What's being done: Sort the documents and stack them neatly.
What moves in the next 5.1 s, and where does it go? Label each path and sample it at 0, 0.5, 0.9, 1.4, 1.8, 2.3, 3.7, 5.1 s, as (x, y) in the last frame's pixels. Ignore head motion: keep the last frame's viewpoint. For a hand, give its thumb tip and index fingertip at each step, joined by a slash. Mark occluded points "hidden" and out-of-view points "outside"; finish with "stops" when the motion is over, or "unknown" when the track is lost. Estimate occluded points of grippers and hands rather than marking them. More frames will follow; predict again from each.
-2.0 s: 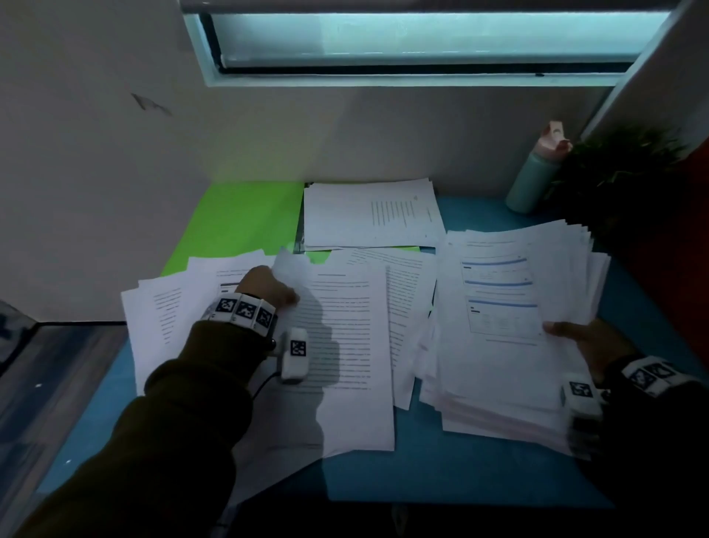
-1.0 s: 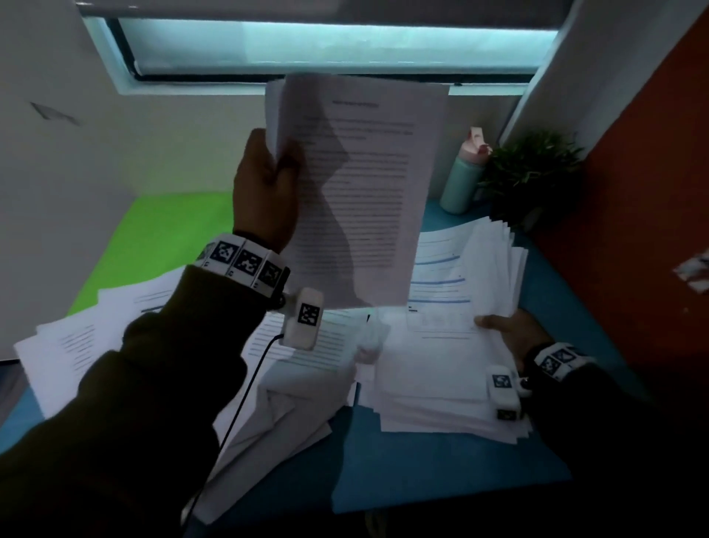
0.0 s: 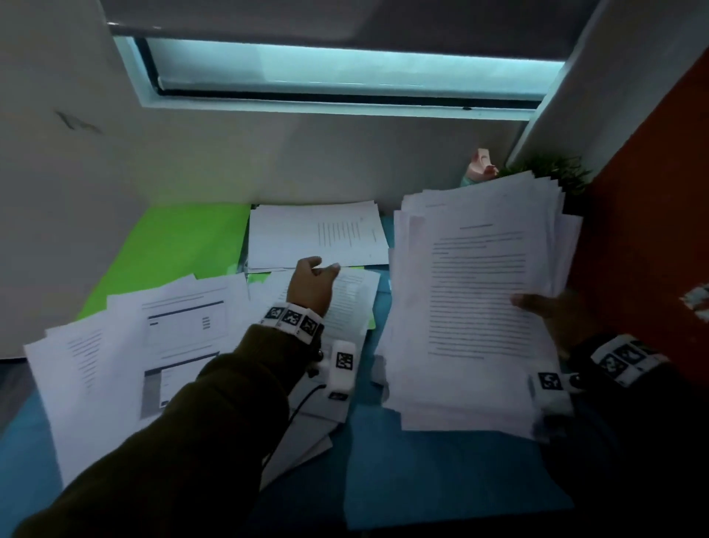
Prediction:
thick stack of printed papers: (471, 311) (345, 326) (326, 342) (323, 348) (318, 346) (325, 343) (358, 347) (320, 357)
text sheets with a heading: (474, 300) (344, 315) (324, 331) (320, 337) (316, 335) (323, 332) hidden hidden
sheets with grey screenshots: (177, 349) (177, 349) (177, 349) (127, 385) (122, 388) (129, 383) (281, 331) (311, 338)
left hand: (342, 262)/(323, 262) (199, 297)/(174, 288) (145, 363)/(52, 362) (41, 386)/(37, 375) (102, 378)/(74, 398) (101, 378)/(97, 374) (240, 331)/(241, 328) (276, 342)/(259, 312)
right hand: (508, 294)/(512, 278) (370, 304)/(369, 289) (349, 322)/(357, 311) (342, 319)/(347, 302) (339, 324)/(346, 308) (344, 322)/(346, 307) (335, 309)/(346, 313) (337, 326)/(345, 310)

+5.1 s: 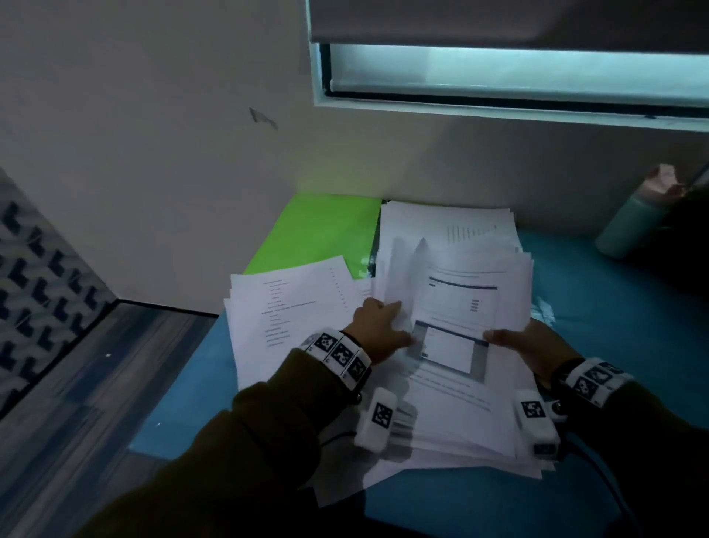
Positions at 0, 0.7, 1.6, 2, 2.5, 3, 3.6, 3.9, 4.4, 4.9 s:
thick stack of printed papers: (454, 361) (447, 362) (450, 360) (480, 361) (454, 350) (444, 347) (454, 340) (476, 349) (490, 369) (486, 366)
sheets with grey screenshots: (452, 338) (452, 342) (451, 341) (477, 349) hidden hidden hidden hidden hidden hidden
sheets with a contents list: (294, 322) (306, 333) (269, 192) (407, 315) (457, 327) (444, 331) (457, 321) (478, 329) (505, 324) hidden
sheets with a colourful chart: hidden hidden (323, 366) (323, 366) (323, 366) (332, 365) (334, 356) (316, 272) (416, 243) (488, 344)
left hand: (410, 336)/(392, 303) (264, 306)/(238, 287) (198, 186)/(201, 197) (352, 277)/(355, 280) (406, 292)/(395, 285) (309, 312)/(277, 296) (303, 328)/(302, 333) (254, 253)/(256, 256) (345, 218)/(341, 232) (429, 304)/(436, 306)
right hand: (485, 332)/(482, 318) (482, 333)/(482, 317) (480, 333)/(483, 317) (495, 307)/(488, 312) (485, 335)/(485, 319) (480, 332)/(483, 318) (497, 326)/(497, 312) (518, 333)/(519, 318) (511, 329)/(515, 322) (508, 342)/(507, 323)

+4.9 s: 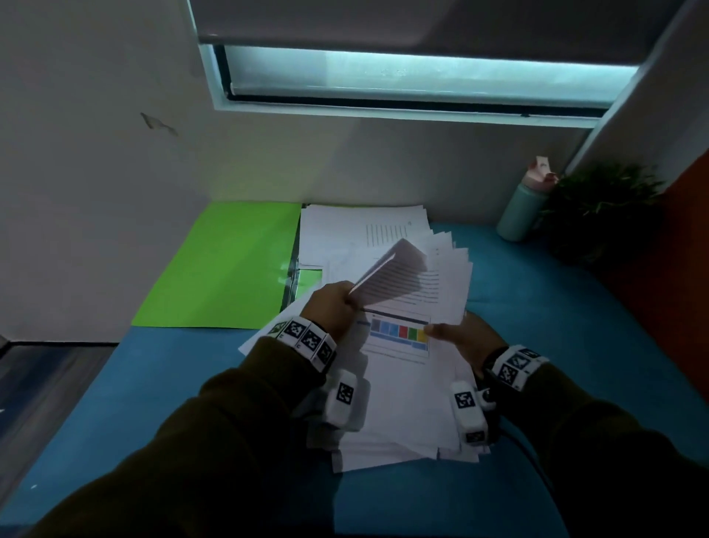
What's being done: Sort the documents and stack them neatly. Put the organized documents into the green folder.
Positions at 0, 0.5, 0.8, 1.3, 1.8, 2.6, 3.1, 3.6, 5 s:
thick stack of printed papers: (404, 355) (424, 342) (435, 344) (462, 341) (449, 351) (446, 346) (441, 349) (439, 350) (433, 250)
sheets with a colourful chart: (397, 335) (427, 328) (437, 331) (466, 328) (447, 331) hidden hidden hidden hidden
sheet of dense text: (271, 331) (271, 331) (340, 331) (316, 348) (363, 294) (453, 321) (449, 323) (447, 324) hidden
thin stack of papers with a short list: (363, 231) (363, 231) (363, 231) (363, 231) (363, 231) (363, 231) (384, 216) (393, 194) (543, 223)
left hand: (347, 303)/(355, 304) (328, 302)/(299, 282) (344, 318)/(325, 298) (287, 320)/(286, 303) (320, 292)/(316, 278) (340, 294)/(339, 258) (328, 273)/(324, 258) (339, 262)/(330, 267) (371, 242)/(368, 220)
right hand: (420, 329)/(420, 311) (466, 323)/(462, 302) (471, 324)/(470, 307) (501, 325)/(498, 313) (476, 313)/(474, 311) (487, 327)/(481, 314) (479, 328)/(476, 315) (481, 331)/(477, 320) (476, 265)/(481, 238)

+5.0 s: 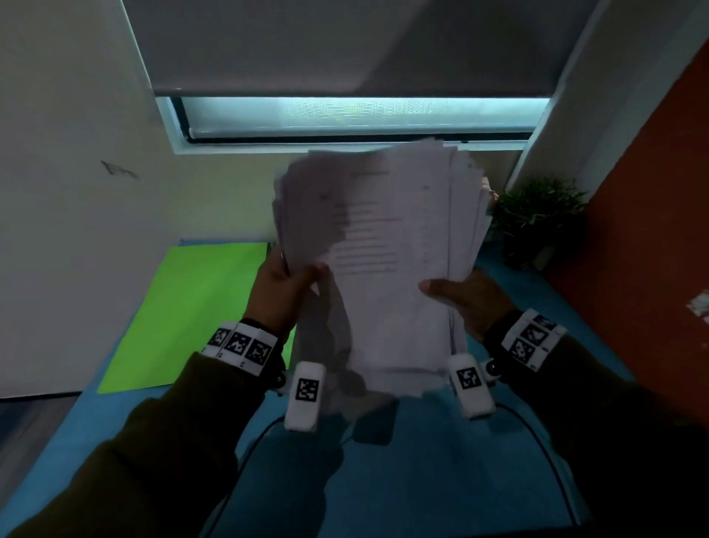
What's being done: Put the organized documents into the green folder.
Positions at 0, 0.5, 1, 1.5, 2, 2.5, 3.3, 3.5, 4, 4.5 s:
thick stack of printed papers: (379, 272) (369, 287) (374, 298) (361, 298) (367, 312) (357, 298) (364, 297) (366, 311) (361, 299) (368, 307)
thin stack of papers with a short list: (371, 266) (360, 306) (364, 314) hidden hidden hidden hidden hidden hidden hidden
left hand: (323, 269)/(319, 250) (325, 277)/(316, 249) (334, 297)/(325, 266) (320, 307)/(314, 277) (326, 320)/(320, 283) (309, 289)/(312, 276) (307, 248)/(294, 210) (325, 277)/(315, 251) (313, 281)/(308, 256) (324, 269)/(308, 234)
right hand: (416, 283)/(423, 257) (435, 284)/(428, 241) (427, 285)/(424, 247) (437, 274)/(438, 227) (434, 178)/(476, 58) (431, 220)/(503, 92) (420, 248)/(428, 203) (422, 268)/(432, 224) (430, 284)/(424, 242) (437, 264)/(437, 211)

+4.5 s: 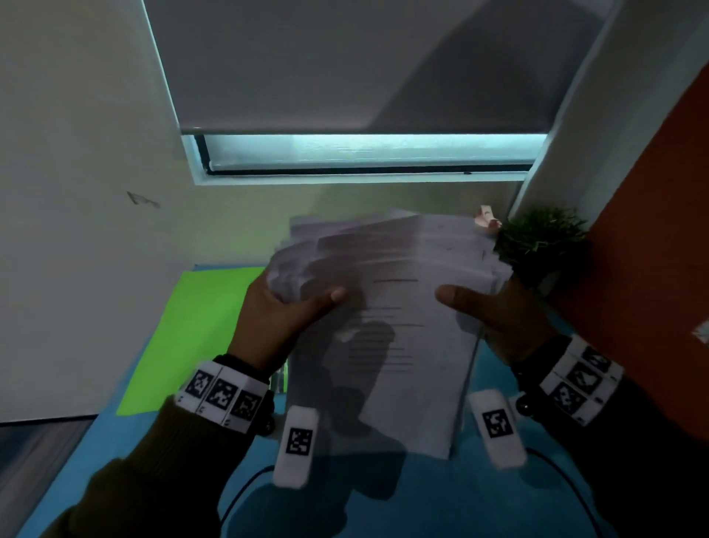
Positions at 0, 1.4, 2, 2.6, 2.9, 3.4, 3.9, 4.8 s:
thick stack of printed papers: (382, 333) (376, 338) (367, 344) (376, 341) (377, 277) (388, 336) (393, 339) (387, 347)
left hand: (341, 297)/(324, 264) (334, 332)/(334, 302) (330, 333)/(334, 312) (343, 344)/(344, 313) (345, 269)/(347, 250) (307, 217)/(310, 230) (306, 222)/(323, 233) (353, 344)/(340, 323)
right hand: (447, 293)/(446, 243) (461, 251)/(495, 169) (411, 292)/(418, 203) (427, 324)/(420, 290) (426, 245)/(424, 235) (441, 296)/(448, 257) (459, 308)/(447, 272) (432, 333)/(423, 305)

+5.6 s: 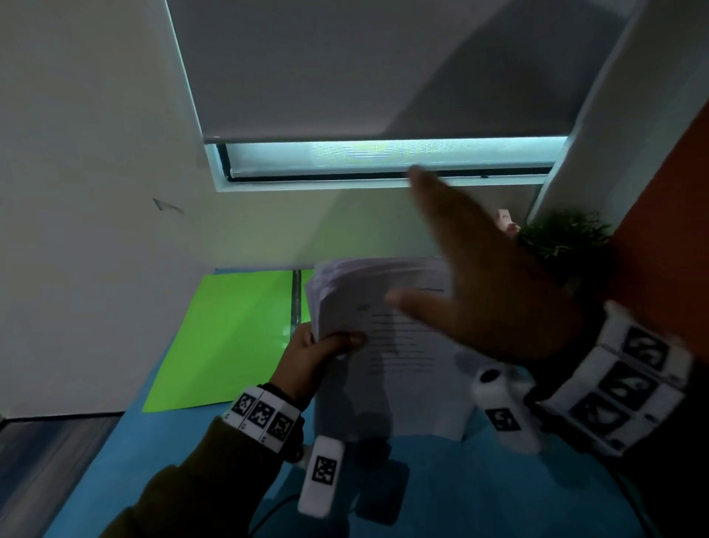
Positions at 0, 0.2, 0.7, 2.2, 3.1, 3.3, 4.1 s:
thick stack of printed papers: (393, 353) (384, 370) (396, 347) (395, 338) (404, 347) (393, 353) (399, 353)
left hand: (361, 344)/(365, 330) (354, 344)/(365, 328) (358, 329)/(363, 332) (359, 331)/(342, 296) (378, 324)/(372, 330) (379, 314)/(367, 305) (338, 353)/(330, 329)
right hand: (394, 293)/(415, 186) (345, 335)/(350, 227) (400, 301)/(403, 199) (443, 325)/(440, 286) (431, 277)/(433, 195) (429, 279)/(427, 274) (475, 336)/(472, 310)

